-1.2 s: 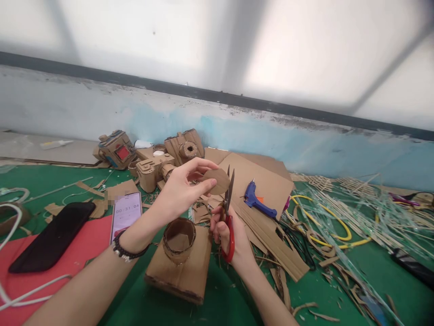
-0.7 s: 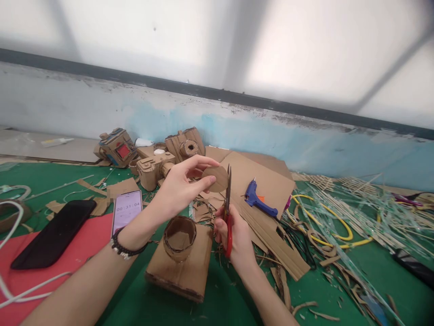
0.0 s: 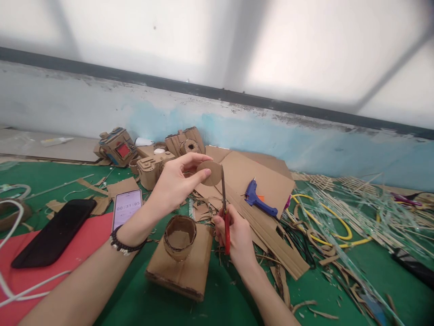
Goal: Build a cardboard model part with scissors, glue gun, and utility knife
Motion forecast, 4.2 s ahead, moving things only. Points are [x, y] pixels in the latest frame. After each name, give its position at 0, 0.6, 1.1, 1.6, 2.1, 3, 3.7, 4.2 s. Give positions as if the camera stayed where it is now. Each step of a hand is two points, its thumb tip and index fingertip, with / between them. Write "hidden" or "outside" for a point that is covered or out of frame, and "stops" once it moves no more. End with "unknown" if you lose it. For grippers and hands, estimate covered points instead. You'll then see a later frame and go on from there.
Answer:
red-handled scissors: [225, 210] [229, 211] [226, 210] [229, 210] [228, 209] [228, 209] [229, 208] [233, 204]
round cardboard disc: [210, 173] [207, 169] [215, 177] [217, 182] [216, 182] [216, 182] [215, 182] [213, 176]
left hand: [213, 171]/[212, 162] [212, 167]/[213, 155] [219, 176]/[219, 166] [222, 180]/[219, 174] [220, 179]/[221, 171] [221, 179]/[216, 172] [219, 180]/[217, 172] [216, 174]/[213, 165]
right hand: [210, 213]/[217, 221] [215, 210]/[218, 219] [217, 221]/[212, 211] [218, 219]/[213, 210] [214, 216]/[214, 218] [213, 223]/[213, 209] [212, 214]/[216, 215] [219, 212]/[219, 210]

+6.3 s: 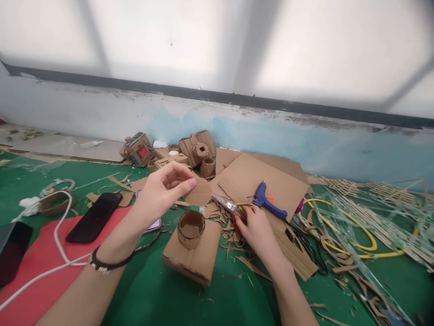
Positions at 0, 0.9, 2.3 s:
red-handled scissors: [233, 209] [208, 204] [208, 204]
round cardboard disc: [199, 191] [192, 223] [191, 225]
left hand: [201, 179]/[191, 181] [190, 241]/[189, 201] [190, 225]/[197, 207]
right hand: [240, 215]/[240, 210] [195, 231]/[191, 219] [216, 237]/[202, 220]

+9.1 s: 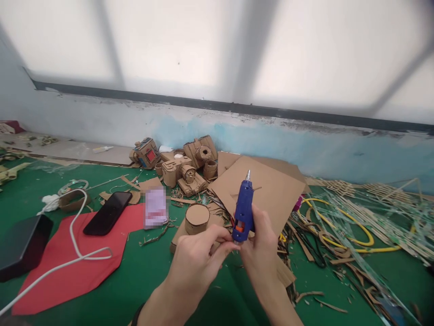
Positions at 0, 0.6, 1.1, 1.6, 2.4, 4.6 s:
blue hot glue gun: [243, 209] [242, 209] [245, 217] [243, 216] [238, 209] [254, 215]
left hand: [238, 239]/[230, 246] [233, 235]/[228, 242] [240, 248]/[240, 239] [239, 251]/[240, 240] [242, 240]/[237, 228] [258, 244]/[247, 231]
right hand: [238, 223]/[239, 202] [237, 223]/[239, 203] [236, 226]/[238, 208] [238, 224]/[237, 205] [232, 219]/[230, 205] [241, 218]/[241, 206]

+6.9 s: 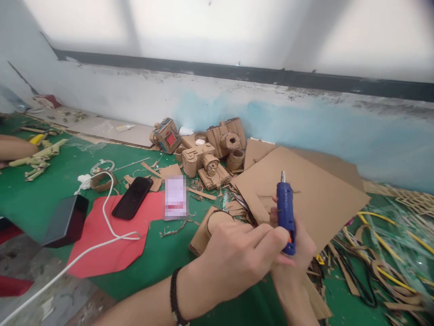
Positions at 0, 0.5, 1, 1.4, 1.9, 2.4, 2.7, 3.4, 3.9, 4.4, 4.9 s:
round cardboard disc: [220, 221] [220, 221] [220, 221] [220, 225] [220, 225] [214, 213] [184, 211] [199, 231] stops
blue hot glue gun: hidden [285, 222] [288, 226] [286, 227] [286, 228] [282, 226] [280, 224] [253, 231] [251, 227] stops
left hand: [292, 255]/[281, 238] [225, 248]/[231, 233] [222, 234]/[224, 211] [217, 229]/[219, 214] [220, 231]/[221, 216] [210, 203]/[205, 195] [189, 197]/[188, 206] [222, 239]/[197, 227] [222, 238]/[207, 224] [221, 235]/[207, 224] [222, 243]/[207, 225]

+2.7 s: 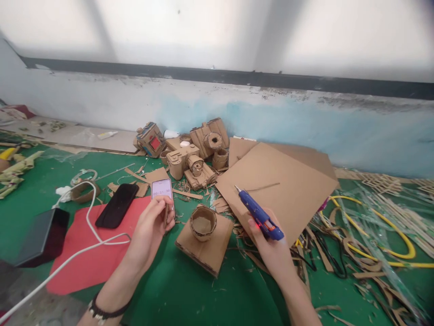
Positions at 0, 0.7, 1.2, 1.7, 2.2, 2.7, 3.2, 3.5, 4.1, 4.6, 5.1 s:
round cardboard disc: [166, 212] [183, 230] stops
blue hot glue gun: [259, 215] [233, 224] [232, 221] [232, 221] [232, 222] [230, 219] [229, 215] [229, 214] [228, 217] [231, 213] [234, 212]
left hand: [170, 198]/[171, 207] [205, 235]/[181, 227] [204, 234]/[191, 223] [203, 231]/[191, 223] [205, 239]/[191, 223] [205, 236]/[191, 224] [205, 237]/[191, 224] [205, 238]/[191, 223] [205, 237]/[190, 224] [204, 235]/[191, 223] [204, 234]/[191, 223]
right hand: [248, 217]/[248, 213] [231, 228]/[232, 236] [230, 223]/[232, 229] [228, 225]/[229, 223] [228, 227]/[229, 225] [225, 223]/[226, 224] [222, 219]/[224, 222] [222, 217]/[223, 220] [222, 221]/[225, 225] [224, 217]/[225, 221] [227, 217]/[229, 222]

